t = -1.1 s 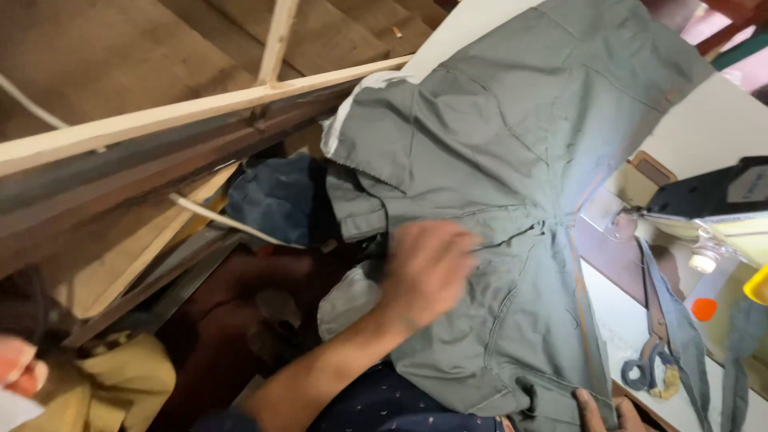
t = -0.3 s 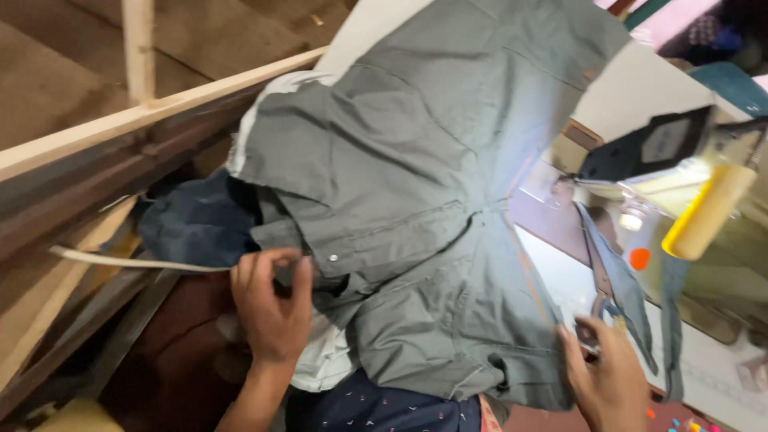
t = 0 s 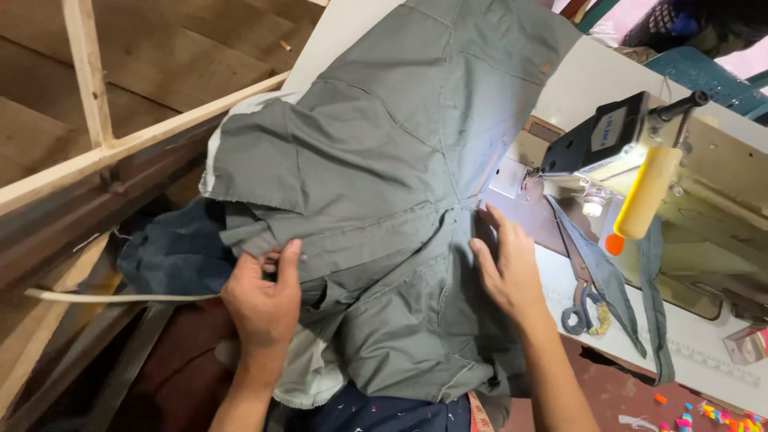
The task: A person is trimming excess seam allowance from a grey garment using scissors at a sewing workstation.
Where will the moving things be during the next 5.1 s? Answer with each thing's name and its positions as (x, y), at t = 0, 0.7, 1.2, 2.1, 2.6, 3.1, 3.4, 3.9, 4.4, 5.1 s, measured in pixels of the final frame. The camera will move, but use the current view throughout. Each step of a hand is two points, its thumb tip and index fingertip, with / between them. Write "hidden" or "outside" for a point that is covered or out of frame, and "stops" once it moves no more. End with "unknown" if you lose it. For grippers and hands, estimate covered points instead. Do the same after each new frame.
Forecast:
grey shorts: (396, 198) (389, 192) (385, 197) (400, 172) stops
tapered grey fabric piece: (602, 274) (602, 274) (602, 274) (602, 274) (602, 274) (602, 274) (602, 274) (621, 283) (565, 282) (475, 244)
left hand: (299, 242)/(284, 252) (235, 228)/(220, 243) (463, 237)/(462, 224) (462, 191)/(457, 188) (464, 215)/(463, 210) (460, 216)/(463, 213) (452, 224)/(451, 219) (485, 232)/(494, 214) (552, 284)/(591, 277) (481, 245)/(472, 227)
right hand: (475, 241)/(490, 206) (461, 239)/(472, 211) (456, 246)/(470, 215) (497, 369)/(508, 370) (540, 390)/(556, 393) (596, 350)/(596, 342) (626, 286)/(638, 276) (646, 293)/(647, 288) (571, 309)/(558, 303) (489, 282)/(498, 268)

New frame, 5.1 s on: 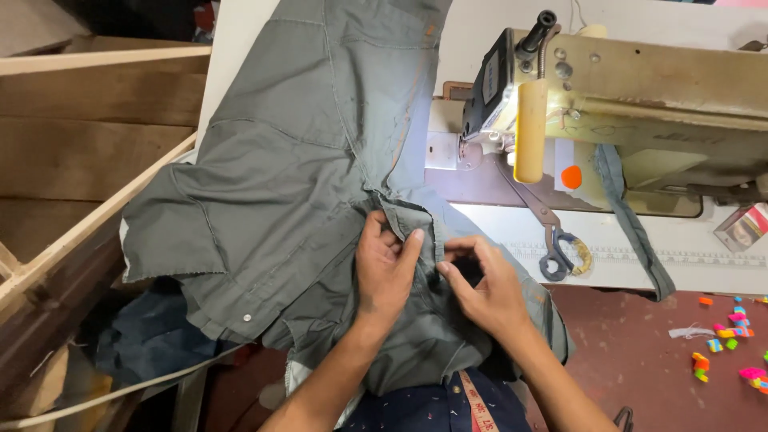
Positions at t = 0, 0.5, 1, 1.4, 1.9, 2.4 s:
tapered grey fabric piece: (418, 230) (406, 188) (408, 195) (413, 198) (418, 208) (427, 221)
left hand: (420, 231)/(406, 216) (409, 187)/(383, 159) (402, 177)/(383, 142) (409, 180)/(400, 153) (416, 197)/(413, 182) (425, 202)/(414, 180)
right hand: (442, 262)/(447, 246) (452, 251)/(454, 243) (435, 248)/(432, 223) (437, 252)/(433, 230) (446, 265)/(453, 243) (463, 290)/(476, 278)

